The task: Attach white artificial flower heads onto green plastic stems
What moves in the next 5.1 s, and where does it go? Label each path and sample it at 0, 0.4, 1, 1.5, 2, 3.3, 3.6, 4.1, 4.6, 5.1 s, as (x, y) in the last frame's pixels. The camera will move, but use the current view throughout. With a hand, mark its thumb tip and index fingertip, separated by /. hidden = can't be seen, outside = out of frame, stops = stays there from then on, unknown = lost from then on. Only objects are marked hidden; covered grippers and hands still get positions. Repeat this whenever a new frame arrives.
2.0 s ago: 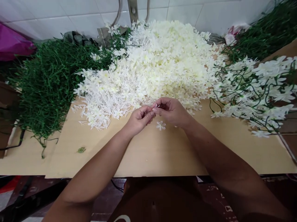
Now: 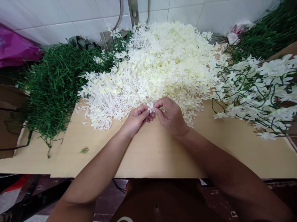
white flower head: (151, 107) (150, 107) (151, 109) (149, 111) (150, 111) (162, 101) (156, 109) (157, 105) (153, 108) (153, 109)
green plastic stem: hidden hidden hidden hidden hidden (153, 103) (152, 115) (144, 126) (141, 126) (143, 129)
left hand: (155, 110)/(152, 113) (156, 111)/(153, 114) (156, 111)/(151, 112) (156, 113)/(151, 111) (148, 109)/(146, 114) (153, 107)/(153, 108) (151, 102)/(151, 106) (150, 108)/(149, 116) (152, 109)/(147, 119) (155, 110)/(149, 121)
right hand: (156, 107)/(156, 110) (156, 108)/(155, 111) (155, 108)/(155, 112) (153, 111)/(153, 113) (152, 113)/(154, 114) (161, 101)/(163, 101) (155, 112)/(157, 111) (158, 106)/(159, 106) (154, 109)/(156, 109) (153, 111)/(157, 110)

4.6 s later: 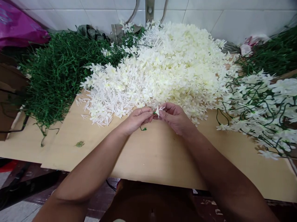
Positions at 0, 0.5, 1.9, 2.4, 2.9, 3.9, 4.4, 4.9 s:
white flower head: (157, 111) (157, 112) (155, 116) (156, 115) (156, 113) (156, 115) (160, 122) (169, 129)
green plastic stem: (142, 128) (143, 131) (147, 131) (150, 130) (146, 130) (152, 126) (143, 130) (150, 135)
left hand: (155, 112)/(149, 121) (158, 113)/(151, 123) (159, 114)/(149, 123) (159, 114)/(149, 122) (158, 109)/(152, 119) (156, 114)/(152, 120) (152, 109)/(148, 119) (146, 109)/(148, 105)
right hand: (158, 112)/(160, 112) (157, 114)/(160, 113) (152, 122)/(160, 118) (151, 121)/(159, 118) (157, 115)/(158, 114) (150, 120)/(158, 117) (156, 126)/(161, 122) (161, 125)/(162, 122)

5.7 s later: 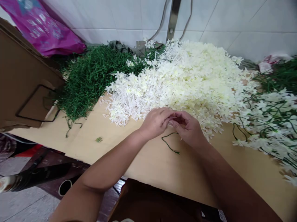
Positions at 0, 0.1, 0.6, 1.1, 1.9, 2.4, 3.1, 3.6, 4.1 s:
green plastic stem: hidden hidden hidden hidden (154, 62) (164, 122) (157, 122) (159, 136) (159, 132)
left hand: (170, 117)/(173, 117) (169, 117)/(171, 117) (165, 104)/(164, 110) (139, 73)/(143, 74) (140, 60)/(139, 62) (150, 114)/(149, 117) (150, 110)/(146, 113) (167, 118)/(161, 120) (159, 116)/(159, 117)
right hand: (170, 121)/(169, 116) (170, 121)/(170, 118) (174, 118)/(174, 121) (173, 119)/(172, 122) (176, 117)/(176, 119) (174, 117)/(176, 119) (171, 119)/(172, 121) (171, 118)/(173, 119) (175, 115)/(177, 117)

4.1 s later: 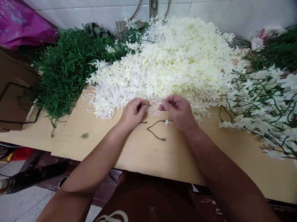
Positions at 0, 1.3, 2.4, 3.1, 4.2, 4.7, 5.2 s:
green plastic stem: (143, 122) hidden (134, 127) stops
left hand: (145, 106)/(146, 107) (151, 103)/(154, 100) (152, 99)/(151, 102) (159, 98)/(153, 105) (157, 102)/(157, 108) stops

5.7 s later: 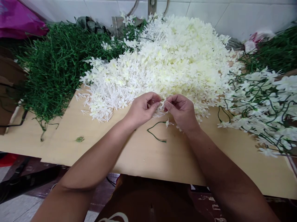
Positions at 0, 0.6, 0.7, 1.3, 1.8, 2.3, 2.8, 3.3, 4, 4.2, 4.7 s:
white flower head: (168, 123) (168, 123) (168, 123) hidden hidden (160, 132) (154, 128) (157, 124) (163, 124) (164, 123) (162, 122)
green plastic stem: (149, 130) (149, 130) (149, 130) (146, 111) (143, 93) (150, 127) (147, 124) (149, 122) (154, 123) (155, 123) (152, 122)
white flower head: (163, 103) (164, 102) (164, 103) (174, 98) (175, 98) (169, 107) (166, 108) (161, 109) (161, 107) (161, 107) (162, 104)
left hand: (159, 103)/(160, 102) (164, 101)/(160, 103) (164, 102)/(160, 105) (163, 118)/(162, 120) (138, 79)/(140, 78) (167, 109)/(161, 117) (165, 109)/(158, 117) (165, 106)/(157, 113) (160, 104)/(157, 111) (159, 105)/(157, 111) (166, 102)/(157, 112)
right hand: (162, 102)/(167, 103) (162, 103)/(167, 101) (163, 103)/(168, 103) (174, 99)/(176, 100) (175, 99)/(176, 99) (171, 107)/(171, 107) (167, 108)/(170, 110) (158, 113)/(166, 111) (156, 108)/(164, 108) (157, 107)/(164, 108) (162, 104)/(164, 105)

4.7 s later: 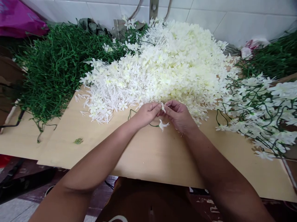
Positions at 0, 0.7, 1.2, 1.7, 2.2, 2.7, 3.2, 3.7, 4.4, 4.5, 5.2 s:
white flower head: (162, 125) (161, 124) (159, 124) (159, 124) (156, 126) (159, 129) (160, 130) (162, 128) (160, 126) (158, 127) (157, 129)
left hand: (166, 105)/(157, 115) (163, 104)/(156, 114) (159, 109)/(156, 113) (159, 109)/(156, 114) (161, 108)/(158, 114) (163, 109)/(157, 116) (162, 111)/(156, 117) (161, 111)/(157, 117) (163, 107)/(158, 115) (163, 108)/(158, 116) (166, 106)/(160, 116)
right hand: (163, 107)/(165, 108) (165, 106)/(167, 107) (165, 108)/(168, 108) (165, 109)/(167, 108) (164, 109)/(167, 109) (163, 112)/(166, 110) (161, 113)/(166, 112) (160, 113)/(166, 113) (164, 111)/(165, 109) (163, 111)/(166, 109) (164, 109)/(167, 110)

